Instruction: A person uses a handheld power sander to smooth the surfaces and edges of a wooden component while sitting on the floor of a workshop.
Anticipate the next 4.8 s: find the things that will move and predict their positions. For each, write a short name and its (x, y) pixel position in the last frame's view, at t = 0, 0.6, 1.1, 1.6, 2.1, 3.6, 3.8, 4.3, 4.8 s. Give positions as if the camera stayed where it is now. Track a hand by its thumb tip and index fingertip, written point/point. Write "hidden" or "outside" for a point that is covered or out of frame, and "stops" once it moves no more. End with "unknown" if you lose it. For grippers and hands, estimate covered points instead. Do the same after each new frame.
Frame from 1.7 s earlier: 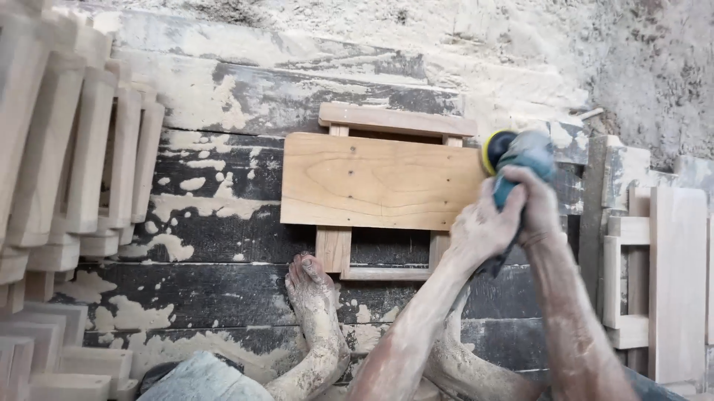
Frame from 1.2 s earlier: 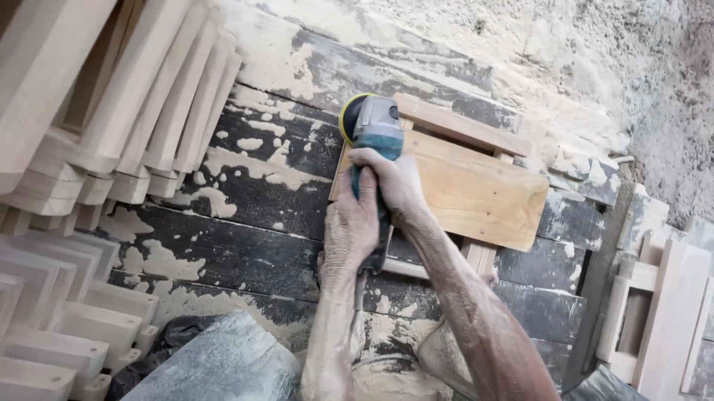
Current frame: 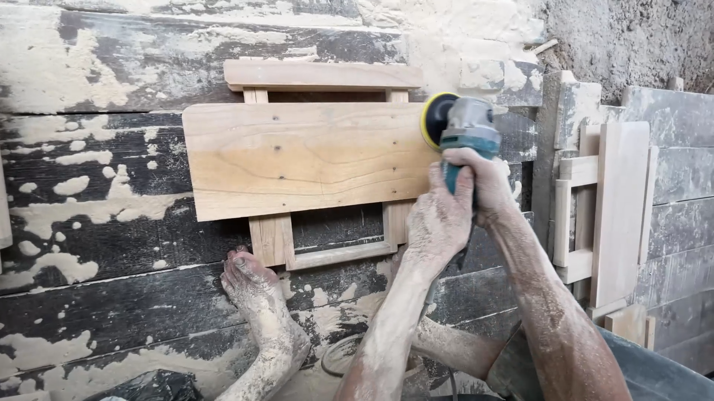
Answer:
teal power sander with yellow disc: (466, 159) (266, 157) (209, 166) (304, 158) (463, 149) (446, 186) (474, 183) (227, 187) (310, 187)
left hand: (465, 167)/(442, 168) (249, 172)/(257, 170) (190, 186)/(212, 182) (286, 175)/(293, 173) (465, 154)/(442, 161) (446, 203)/(424, 197) (474, 192)/(450, 192) (204, 215)/(229, 214) (287, 212)/(294, 204)
right hand: (445, 154)/(454, 157) (237, 163)/(252, 165) (169, 173)/(201, 171) (281, 159)/(294, 158) (440, 140)/(448, 147) (425, 186)/(431, 184) (452, 177)/(461, 180) (190, 193)/(211, 178) (284, 192)/(299, 186)

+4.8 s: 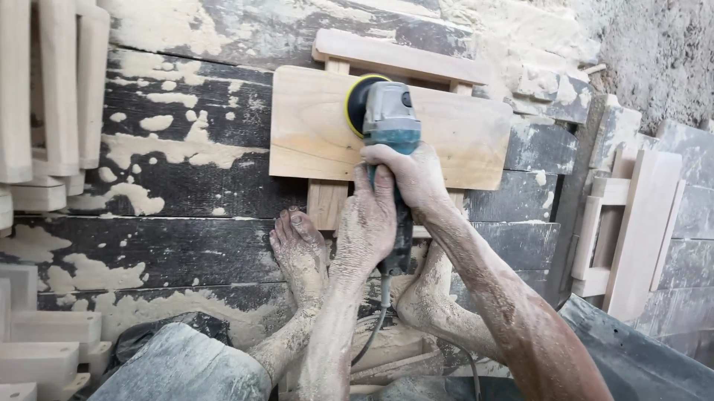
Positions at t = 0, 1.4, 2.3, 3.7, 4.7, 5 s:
teal power sander with yellow disc: (390, 150) (383, 134) (300, 168) (434, 202) (477, 183) (306, 179)
left hand: (378, 164)/(369, 165) (415, 183)/(400, 178) (277, 187)/(280, 181) (424, 218)/(408, 212) (472, 190)/(446, 188) (341, 217)/(335, 206)
right hand: (363, 152)/(373, 151) (359, 137)/(371, 137) (265, 173)/(286, 168) (413, 204)/(421, 203) (458, 173)/(460, 168) (266, 185)/(287, 165)

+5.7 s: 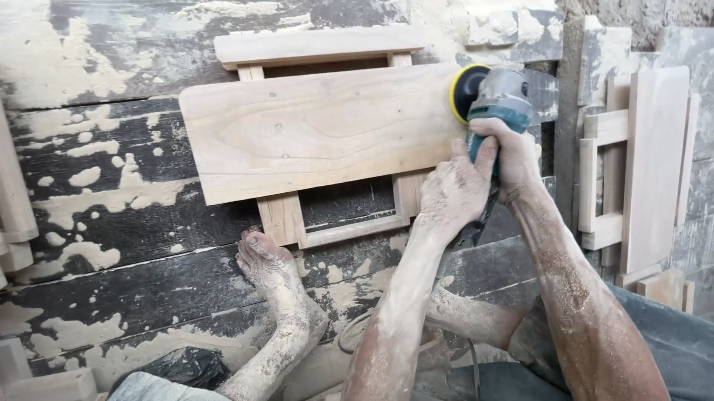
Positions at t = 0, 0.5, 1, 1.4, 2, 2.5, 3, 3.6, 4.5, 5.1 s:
teal power sander with yellow disc: (493, 131) (233, 140) (405, 119) (420, 141) (268, 232) (308, 228) (303, 233) (278, 224) (459, 189) (348, 195)
left hand: (493, 144)/(464, 149) (200, 186)/(212, 173) (404, 130)/(399, 158) (415, 158)/(399, 161) (255, 258)/(250, 250) (298, 250)/(303, 237) (289, 255)/(300, 246) (269, 247)/(248, 245) (458, 205)/(439, 209) (332, 228)/(332, 219)
right hand: (464, 123)/(475, 127) (166, 151)/(217, 152) (372, 118)/(389, 112) (399, 137)/(404, 133) (229, 243)/(254, 226) (265, 241)/(288, 228) (263, 241)/(286, 231) (238, 243)/(262, 223) (437, 188)/(445, 186) (315, 197)/(330, 185)

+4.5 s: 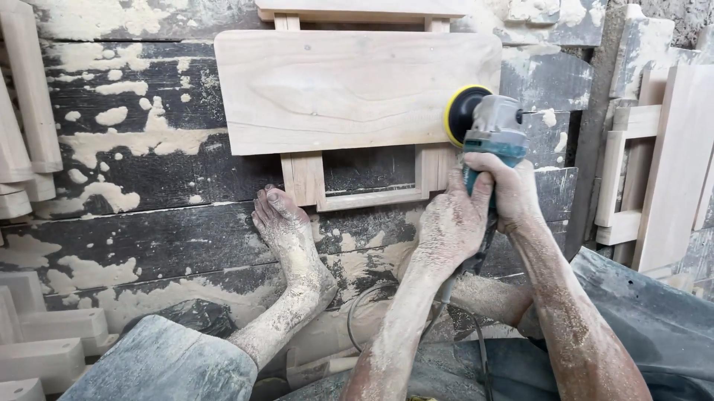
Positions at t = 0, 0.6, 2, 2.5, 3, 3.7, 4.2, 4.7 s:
teal power sander with yellow disc: (489, 159) (377, 154) (278, 87) (419, 93) (596, 117) outside outside (692, 198)
wooden board on slatted frame: (360, 94) (360, 94) (360, 94) (360, 94) (364, 104) (389, 68) (369, 70) (369, 107)
left hand: (487, 174)/(464, 181) (359, 183)/(355, 180) (258, 139)/(254, 130) (400, 134)/(400, 95) (440, 23)/outside outside (346, 137)/(331, 145) (362, 172)/(359, 173)
right hand: (466, 157)/(473, 157) (343, 153)/(359, 143) (226, 91)/(266, 108) (387, 74)/(408, 84) (611, 89)/(598, 97) outside outside outside/(676, 133)

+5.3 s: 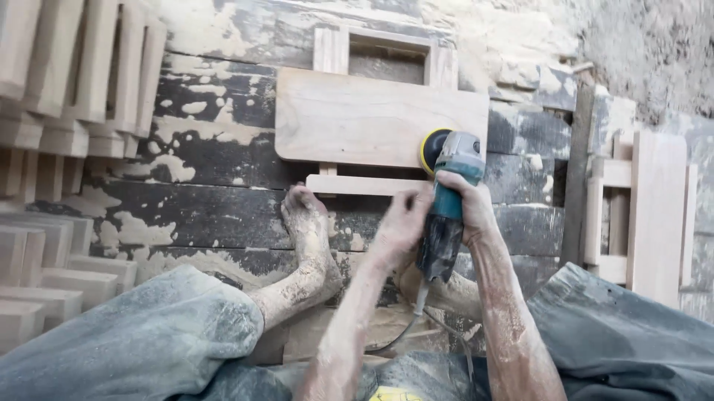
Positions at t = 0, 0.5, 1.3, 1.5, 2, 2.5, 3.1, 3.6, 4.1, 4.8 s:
teal power sander with yellow disc: (452, 195) (282, 173) (442, 172) (453, 179) (457, 185) (463, 187) (473, 189) (392, 184) (312, 175) (425, 180)
wooden board on slatted frame: (382, 118) (382, 118) (366, 119) (376, 115) (369, 133) (376, 117) (387, 116) stops
left hand: (436, 188)/(425, 191) (259, 182)/(274, 181) (369, 180)/(381, 193) (370, 177)/(381, 195) (355, 197)/(370, 210) (366, 180)/(379, 195) (368, 173)/(381, 188) (388, 186)/(375, 179) (301, 183)/(298, 187) (418, 183)/(406, 187)
right hand: (436, 173)/(447, 178) (252, 179)/(271, 178) (438, 157)/(426, 162) (451, 162)/(439, 166) (445, 172)/(443, 170) (452, 176)/(456, 165) (460, 171)/(461, 170) (372, 171)/(384, 177) (284, 172)/(299, 174) (398, 176)/(415, 174)

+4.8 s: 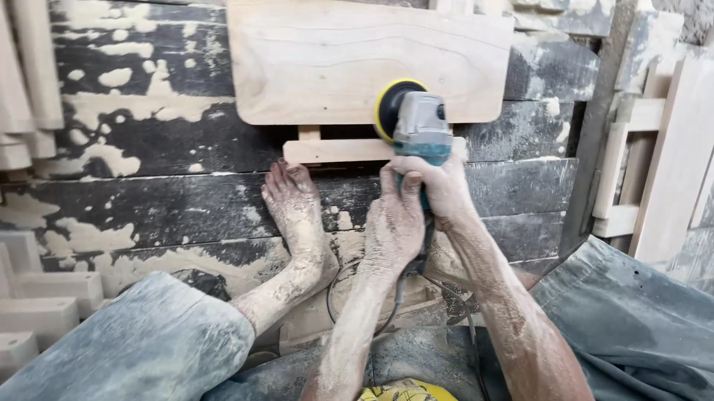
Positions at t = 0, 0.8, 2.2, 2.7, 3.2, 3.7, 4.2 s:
teal power sander with yellow disc: (422, 158) (418, 137) (384, 127) (322, 133) (454, 126) (511, 107) (247, 107)
left hand: (413, 170)/(398, 165) (409, 166)/(381, 163) (373, 161)/(359, 148) (306, 147)/(297, 150) (449, 130)/(428, 136) (507, 102)/(482, 120) (218, 118)/(236, 123)
right hand: (388, 155)/(410, 148) (394, 143)/(395, 130) (363, 132)/(358, 113) (290, 139)/(307, 133) (426, 124)/(432, 123) (492, 98)/(492, 99) (205, 105)/(232, 104)

